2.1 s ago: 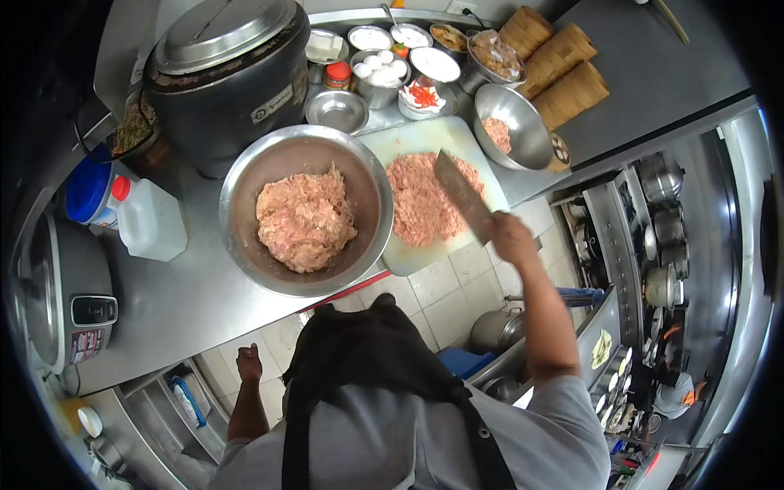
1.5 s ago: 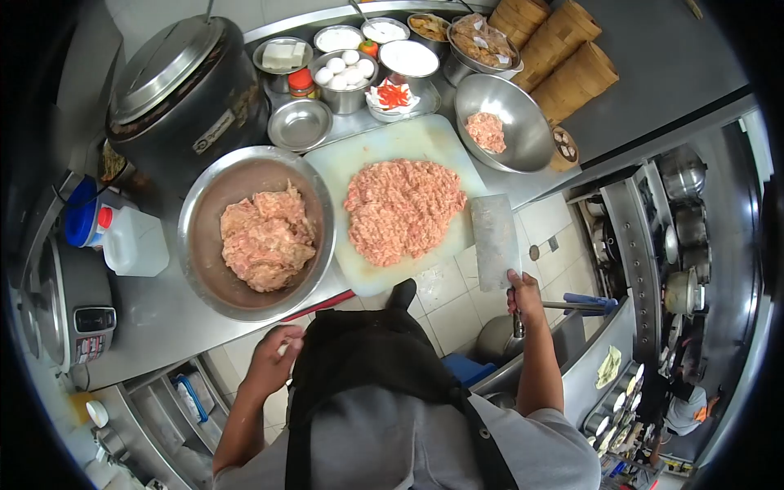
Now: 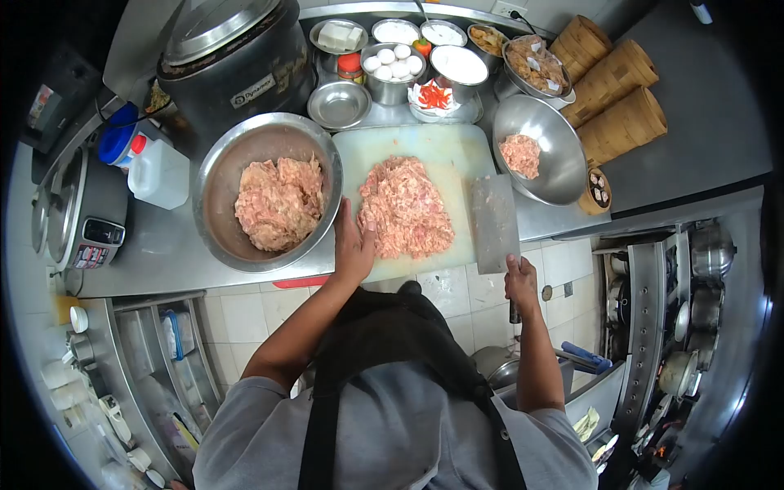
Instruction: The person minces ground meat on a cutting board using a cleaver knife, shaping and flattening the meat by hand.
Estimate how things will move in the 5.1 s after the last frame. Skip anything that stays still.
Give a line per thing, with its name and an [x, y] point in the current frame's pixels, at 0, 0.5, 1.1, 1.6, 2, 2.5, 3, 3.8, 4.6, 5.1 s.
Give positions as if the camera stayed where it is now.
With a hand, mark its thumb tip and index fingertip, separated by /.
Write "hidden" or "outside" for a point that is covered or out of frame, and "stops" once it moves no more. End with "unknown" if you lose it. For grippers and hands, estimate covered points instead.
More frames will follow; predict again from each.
steel cleaver: [495, 228] [442, 199] [422, 162] [465, 162] [491, 191] [492, 201] [487, 202] [487, 197] [504, 201] [493, 228]
portion of pink minced meat: [404, 208] [402, 201] [406, 180] [417, 192] [416, 185] [415, 189] [421, 186] [414, 192] stops
left hand: [373, 225]/[345, 201] [401, 210]/[362, 190] [421, 188]/[391, 191] [444, 218]/[420, 172] [442, 192]/[403, 165] [432, 235]/[431, 188] [420, 213]/[413, 156] [393, 206]/[386, 184] stops
right hand: [509, 254]/[508, 270] [448, 223]/[452, 231] [464, 169]/[476, 164] [510, 183]/[519, 187] [519, 228]/[521, 231] [517, 239]/[518, 242] [509, 237]/[511, 240] [505, 234]/[510, 236] [523, 239]/[527, 242] [514, 257]/[519, 256]

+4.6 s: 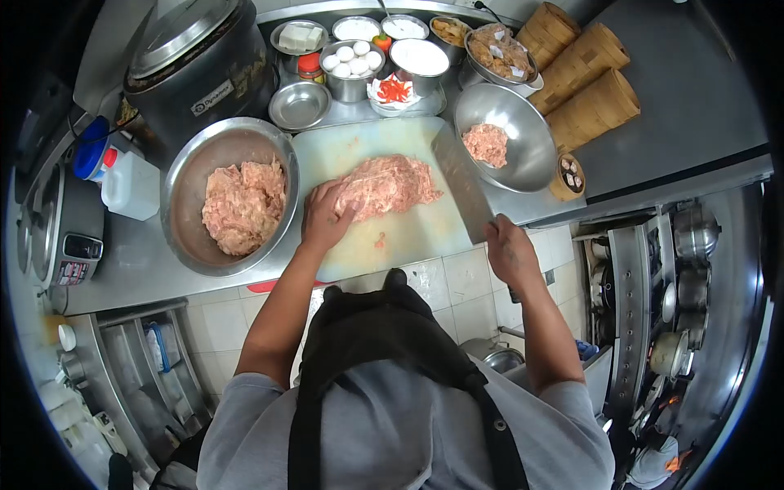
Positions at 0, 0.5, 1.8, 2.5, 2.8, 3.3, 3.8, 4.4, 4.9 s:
steel cleaver: [464, 190] [456, 219] [445, 200] [447, 168] [444, 180] [440, 199] [434, 210] [424, 200] [427, 156]
left hand: [353, 206]/[345, 186] [352, 205]/[345, 186] [337, 200]/[338, 187] [335, 202]/[337, 190] [335, 207]/[337, 193] [334, 201]/[336, 194] stops
right hand: [486, 227]/[492, 230] [480, 247]/[486, 245] [468, 223]/[474, 220] [469, 205]/[472, 208] [470, 217]/[477, 217] [455, 247]/[463, 247] [462, 250]/[472, 251] [451, 227]/[456, 228] [446, 206]/[447, 205]

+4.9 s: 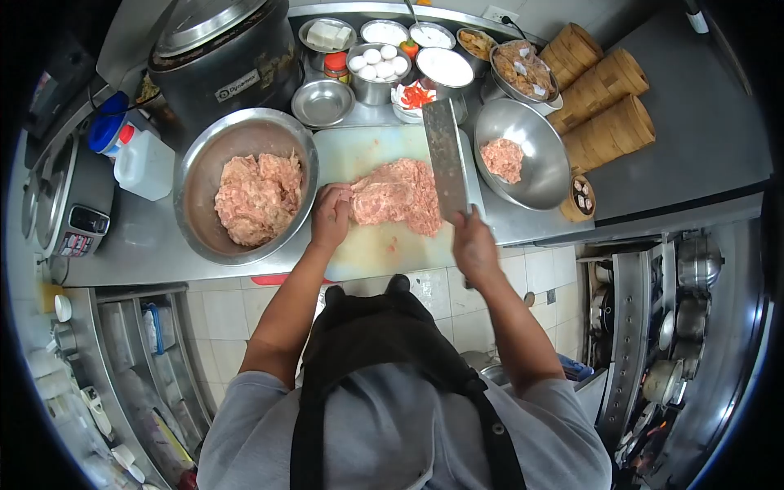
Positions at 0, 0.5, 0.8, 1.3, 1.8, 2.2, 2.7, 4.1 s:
steel cleaver: [447, 165] [450, 195] [454, 208] [459, 205] [431, 244] [433, 227] [447, 159] [431, 183]
left hand: [345, 198]/[348, 195] [344, 198]/[347, 197] [342, 199]/[347, 196] [339, 194]/[347, 193] [341, 191]/[347, 188] [339, 198]/[346, 196] [340, 194]/[345, 195] [337, 212]/[340, 203]
right hand: [461, 216]/[462, 216] [472, 226]/[475, 228] [478, 241]/[482, 243] [461, 263]/[468, 260] [452, 277]/[461, 277] [454, 270]/[463, 270] [451, 224]/[455, 232] [449, 234]/[455, 240]

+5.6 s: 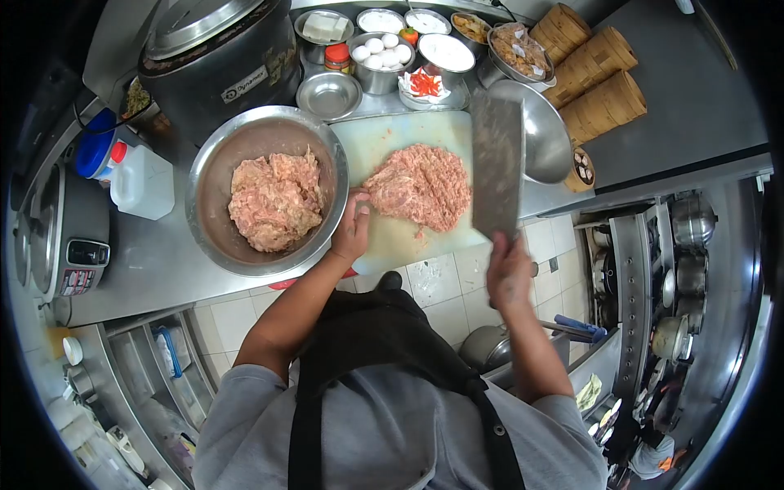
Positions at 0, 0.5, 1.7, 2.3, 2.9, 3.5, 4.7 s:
steel cleaver: [497, 171] [445, 234] [444, 235] [442, 228] [441, 193] [434, 212] [426, 193]
left hand: [365, 209]/[367, 198] [365, 213]/[370, 202] [371, 232]/[371, 220] [337, 273]/[341, 259] [334, 278]/[334, 265] [247, 323]/[249, 318] [268, 354]/[269, 359]
right hand: [498, 234]/[502, 231] [464, 272]/[472, 274] [468, 269]/[478, 273] [452, 275]/[461, 276] [467, 245]/[474, 248] [455, 243]/[463, 244] [449, 241]/[452, 223]

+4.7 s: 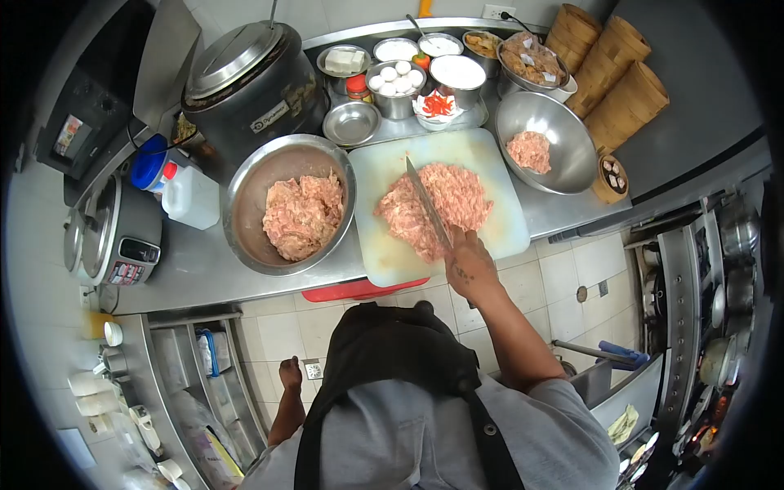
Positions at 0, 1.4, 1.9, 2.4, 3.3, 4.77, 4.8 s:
steel cleaver: [429, 206] [414, 204] [424, 246] [439, 268] [448, 222] [439, 216] [446, 208]
left hand: [295, 358]/[297, 364] [252, 243]/[240, 223] [257, 238]/[248, 223] [258, 236]/[248, 221] [258, 240]/[249, 224] [256, 248]/[248, 232] [257, 250]/[248, 234]
right hand: [452, 252]/[456, 234] [427, 259]/[439, 269] [440, 282]/[452, 285] [460, 303]/[470, 305] [455, 284]/[464, 291] [449, 278]/[459, 281] [451, 270]/[460, 273]

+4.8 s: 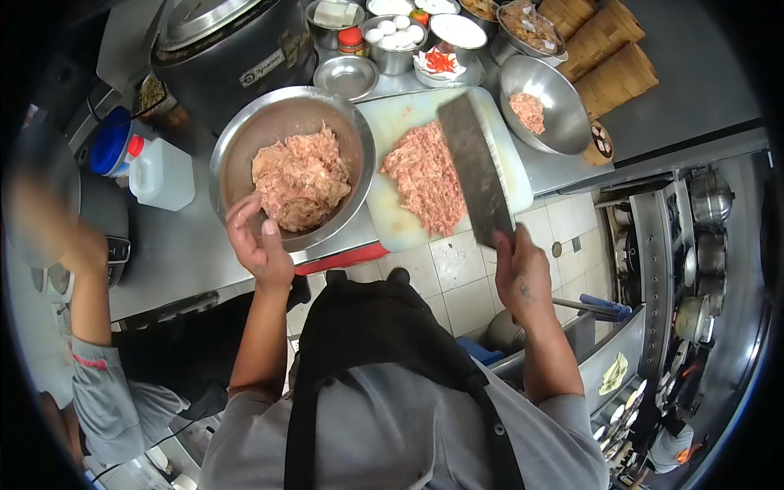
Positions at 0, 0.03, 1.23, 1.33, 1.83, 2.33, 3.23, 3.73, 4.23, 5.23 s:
steel cleaver: [477, 174] [485, 165] [437, 176] [438, 177] [440, 181] [438, 214] [425, 193] [452, 145] [430, 158] [485, 121]
left hand: [271, 221]/[256, 203] [274, 223]/[259, 205] [327, 229]/[315, 215] [329, 222]/[318, 209] [330, 219]/[319, 206] [322, 222]/[313, 205] [224, 215]/[221, 202] [254, 212]/[247, 197] [253, 212]/[247, 197] [296, 266]/[291, 225]
right hand: [492, 237]/[499, 240] [495, 229]/[500, 231] [458, 217]/[465, 215] [459, 219]/[467, 217] [465, 222]/[470, 220] [462, 258]/[470, 259] [452, 230]/[459, 234] [465, 208]/[472, 205] [451, 211]/[460, 210] [517, 159]/[523, 158]

